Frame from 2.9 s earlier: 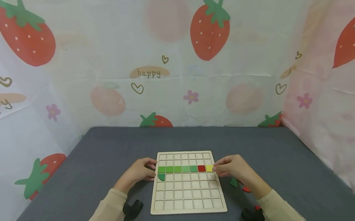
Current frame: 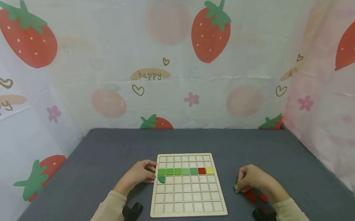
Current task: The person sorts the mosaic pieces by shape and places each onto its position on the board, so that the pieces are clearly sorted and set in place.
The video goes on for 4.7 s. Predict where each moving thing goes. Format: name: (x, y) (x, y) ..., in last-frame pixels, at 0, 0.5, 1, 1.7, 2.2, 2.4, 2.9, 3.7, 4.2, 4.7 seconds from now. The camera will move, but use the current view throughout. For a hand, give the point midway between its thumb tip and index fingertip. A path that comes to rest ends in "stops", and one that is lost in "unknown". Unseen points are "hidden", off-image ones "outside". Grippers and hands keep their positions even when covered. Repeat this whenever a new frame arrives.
green quarter-circle tile: (236, 188) (237, 184) (235, 184) (231, 181) (219, 176) (212, 175) (195, 173) (177, 176) (173, 177) (170, 178)
right hand: (232, 182) (229, 177) (228, 177) (225, 175) (214, 170) (207, 169) (193, 166) (176, 169) (172, 170) (170, 171)

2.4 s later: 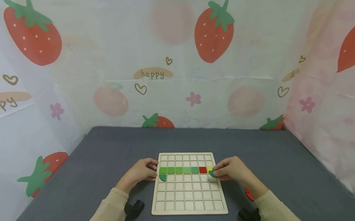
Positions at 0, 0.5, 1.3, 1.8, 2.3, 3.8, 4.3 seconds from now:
green quarter-circle tile: (212, 174) (196, 172) (178, 175) (174, 176) (171, 177) stops
right hand: (208, 168) (194, 165) (177, 168) (173, 168) (171, 169) (181, 164) (203, 167)

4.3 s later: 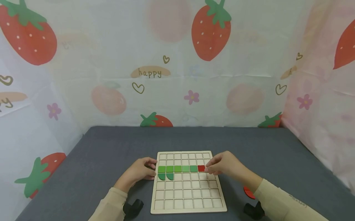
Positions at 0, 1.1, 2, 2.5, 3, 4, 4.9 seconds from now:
red quarter-circle tile: hidden (248, 187) (248, 187) (248, 186) (245, 186) (241, 185) (210, 175)
right hand: (202, 165) (234, 171) (244, 177) (243, 181) (239, 180) (236, 180) (206, 169)

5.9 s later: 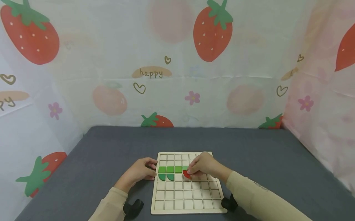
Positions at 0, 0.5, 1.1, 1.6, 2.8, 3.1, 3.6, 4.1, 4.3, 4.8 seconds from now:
red quarter-circle tile: (187, 174) (181, 175) (179, 176) stops
right hand: (185, 167) (180, 168) (178, 169) (178, 170) (180, 169) (187, 165) (207, 164) (225, 167) (231, 170) (243, 180)

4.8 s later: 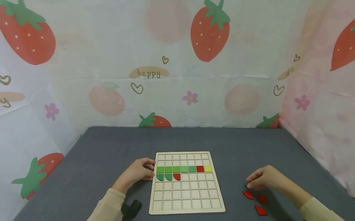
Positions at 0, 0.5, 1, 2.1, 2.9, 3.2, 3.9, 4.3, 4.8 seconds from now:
red quarter-circle tile: (248, 195) (248, 195) (248, 195) (236, 191) (202, 175) (195, 173) (192, 174) (186, 175) (185, 176)
right hand: (240, 180) (243, 185) (243, 189) (232, 183) (200, 169) (193, 167) (190, 168) (184, 168) (184, 170)

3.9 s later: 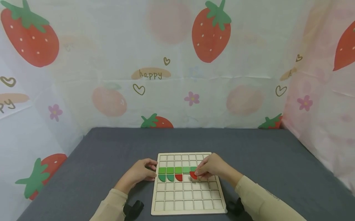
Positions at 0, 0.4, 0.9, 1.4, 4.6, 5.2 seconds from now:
right hand: (191, 168) (186, 169) (186, 171) (186, 171) (257, 196) (257, 198)

